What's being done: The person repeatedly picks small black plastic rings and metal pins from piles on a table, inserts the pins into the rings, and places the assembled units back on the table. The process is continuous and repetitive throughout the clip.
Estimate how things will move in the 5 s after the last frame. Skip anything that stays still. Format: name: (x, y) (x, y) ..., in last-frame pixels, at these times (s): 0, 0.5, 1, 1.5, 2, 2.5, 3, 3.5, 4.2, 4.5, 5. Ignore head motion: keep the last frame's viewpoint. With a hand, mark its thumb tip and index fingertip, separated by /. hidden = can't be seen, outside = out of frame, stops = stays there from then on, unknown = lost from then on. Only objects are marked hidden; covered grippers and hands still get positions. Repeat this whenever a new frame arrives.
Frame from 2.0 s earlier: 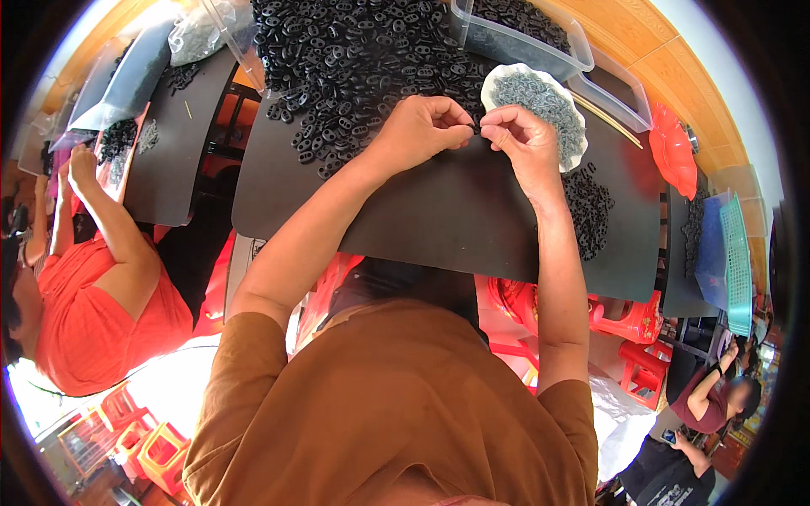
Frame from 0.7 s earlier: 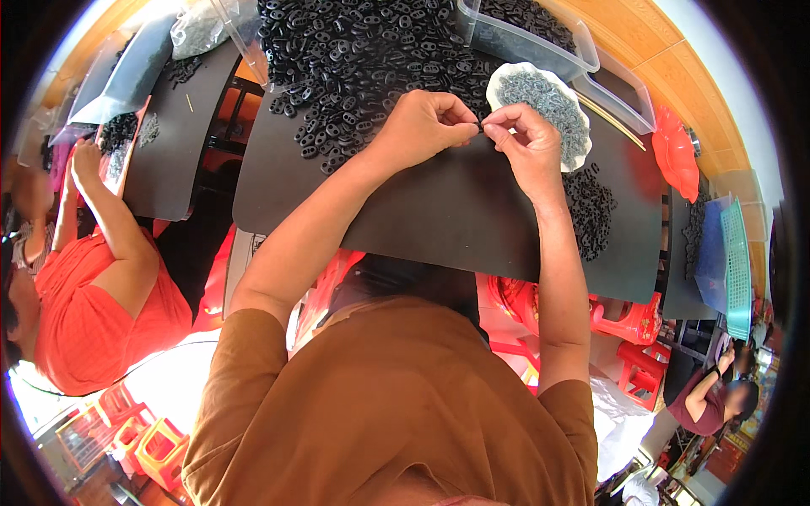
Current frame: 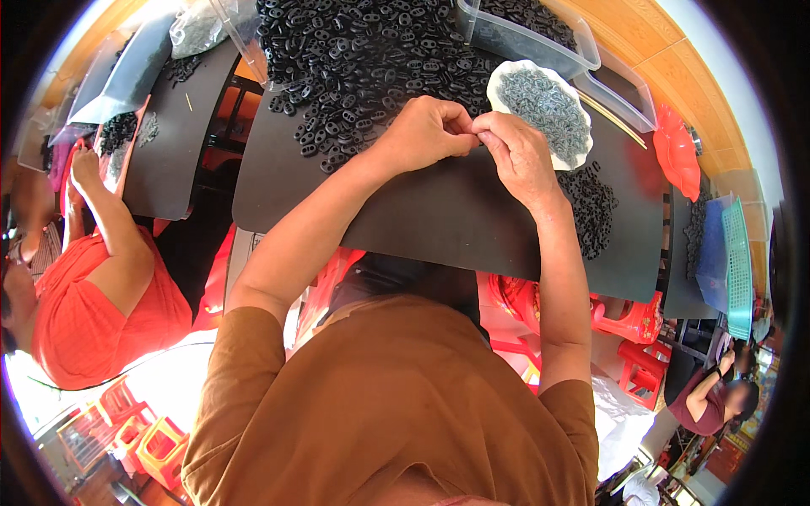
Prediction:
small black plastic insert: (481, 125) (482, 125) (485, 118) (457, 146) (455, 139) (460, 134) (464, 129) (468, 127) stops
black oval plastic ring: hidden hidden hidden hidden hidden (453, 128) (458, 126) (459, 127) (471, 115) stops
left hand: (473, 142)/(468, 140) (477, 128)/(471, 126) (483, 127)/(479, 125) (401, 111)/(405, 102) (436, 118)/(439, 111) (448, 120)/(450, 111) (455, 133)/(458, 123) (451, 130)/(458, 120) (463, 116)/(470, 108) (463, 119)/(470, 115) (466, 125)/(469, 119)
right hand: (483, 130)/(480, 126) (489, 121)/(487, 123) (491, 116)/(492, 122) (456, 154)/(461, 149) (457, 147)/(459, 139) (463, 137)/(464, 135) (467, 134)/(467, 130) (472, 131)/(471, 129) (472, 130)/(480, 123) stops

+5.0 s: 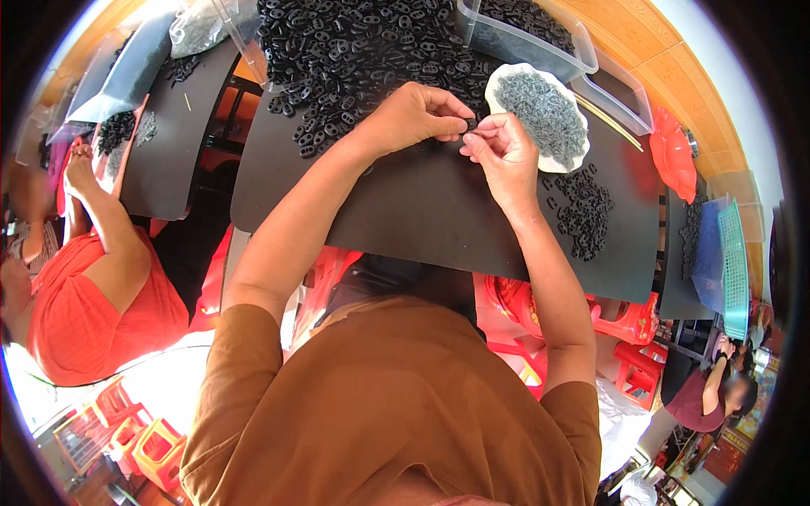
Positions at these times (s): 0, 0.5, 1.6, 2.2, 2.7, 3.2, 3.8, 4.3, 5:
black oval plastic ring: (471, 124) (469, 132) (465, 143) (464, 148) (463, 147) (464, 148) (557, 29) hidden hidden
left hand: (464, 127)/(467, 121) (460, 134)/(462, 129) (454, 142)/(459, 136) (454, 146)/(459, 140) (454, 147)/(457, 140) (453, 151)/(458, 141) (420, 99)/(420, 93) (405, 118)/(404, 110) (436, 116)/(437, 108)
right hand: (468, 135)/(480, 129) (465, 142)/(475, 128) (467, 152)/(475, 143) (468, 152)/(478, 151) (467, 152)/(478, 151) (468, 150)/(472, 148) (555, 30)/(565, 17) (521, 122)/(519, 112) (522, 117)/(531, 117)

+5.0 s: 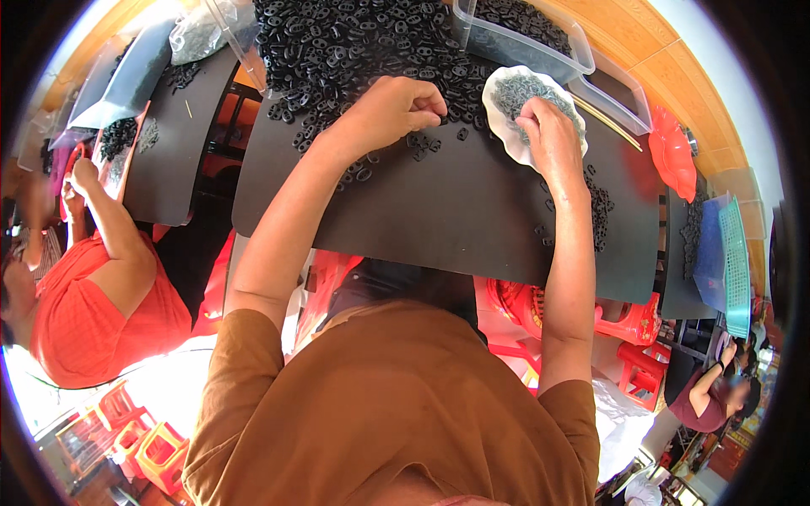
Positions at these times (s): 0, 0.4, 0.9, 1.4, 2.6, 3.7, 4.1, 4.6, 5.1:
small black plastic insert: (443, 120) (436, 119) (471, 118) (475, 119) (474, 119) (476, 120) stops
small metal pin: hidden (522, 120) (483, 119) (480, 119) (477, 120) (487, 119) (480, 123) (481, 123) hidden
left hand: (434, 120)/(435, 112) (428, 118)/(435, 108) (460, 117)/(467, 110) (462, 120)/(465, 114) (467, 118)/(467, 114) (468, 121)/(466, 118) (468, 124)/(467, 121) (470, 125)/(467, 123) (470, 132)/(466, 129)
right hand: (520, 120)/(529, 119) (527, 127)/(523, 117) (484, 124)/(483, 118) (482, 123)/(479, 113) (478, 123)/(478, 118) (490, 120)/(489, 119) (483, 126)/(486, 123) stops

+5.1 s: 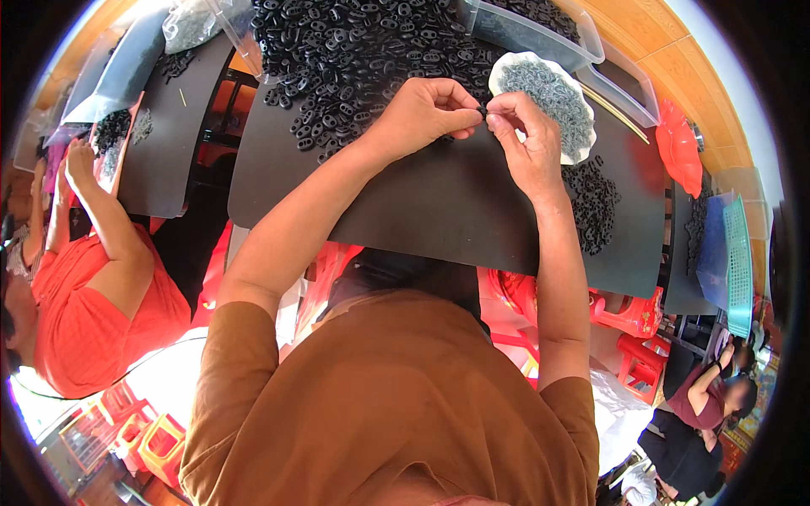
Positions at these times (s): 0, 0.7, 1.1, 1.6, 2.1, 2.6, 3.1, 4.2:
small black plastic insert: (485, 113) (485, 113) (485, 114) (482, 101) (470, 119) (461, 132) (460, 133) (454, 127)
black oval plastic ring: hidden hidden hidden hidden hidden hidden (419, 123) (454, 118)
left hand: (478, 118)/(473, 115) (478, 114)/(474, 113) (480, 118)/(475, 115) (479, 107)/(477, 107) (406, 84)/(410, 77) (396, 116)/(396, 100) (410, 125)/(416, 112) (447, 120)/(454, 111)
right hand: (490, 115)/(492, 108) (496, 112)/(496, 108) (494, 113)/(495, 120) (487, 106)/(488, 111) (480, 118)/(484, 119) (467, 135)/(467, 133) (466, 132)/(462, 129) (459, 131)/(467, 118)

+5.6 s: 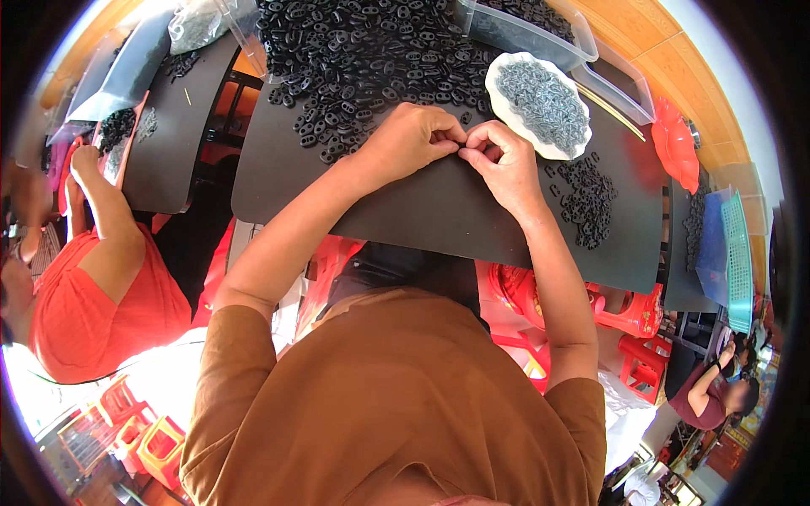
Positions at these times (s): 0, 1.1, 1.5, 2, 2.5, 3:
black oval plastic ring: (461, 145) (460, 147) (492, 90) hidden hidden hidden
left hand: (455, 146)/(460, 140) (452, 148)/(455, 142) (431, 115)/(433, 108) (445, 135)/(450, 123) (450, 134)/(452, 120) (462, 140)/(464, 130)
right hand: (465, 152)/(472, 146) (464, 153)/(471, 151) (497, 97)/(495, 88) (521, 106)/(518, 95) (523, 111)/(525, 109) (529, 108)/(537, 108)

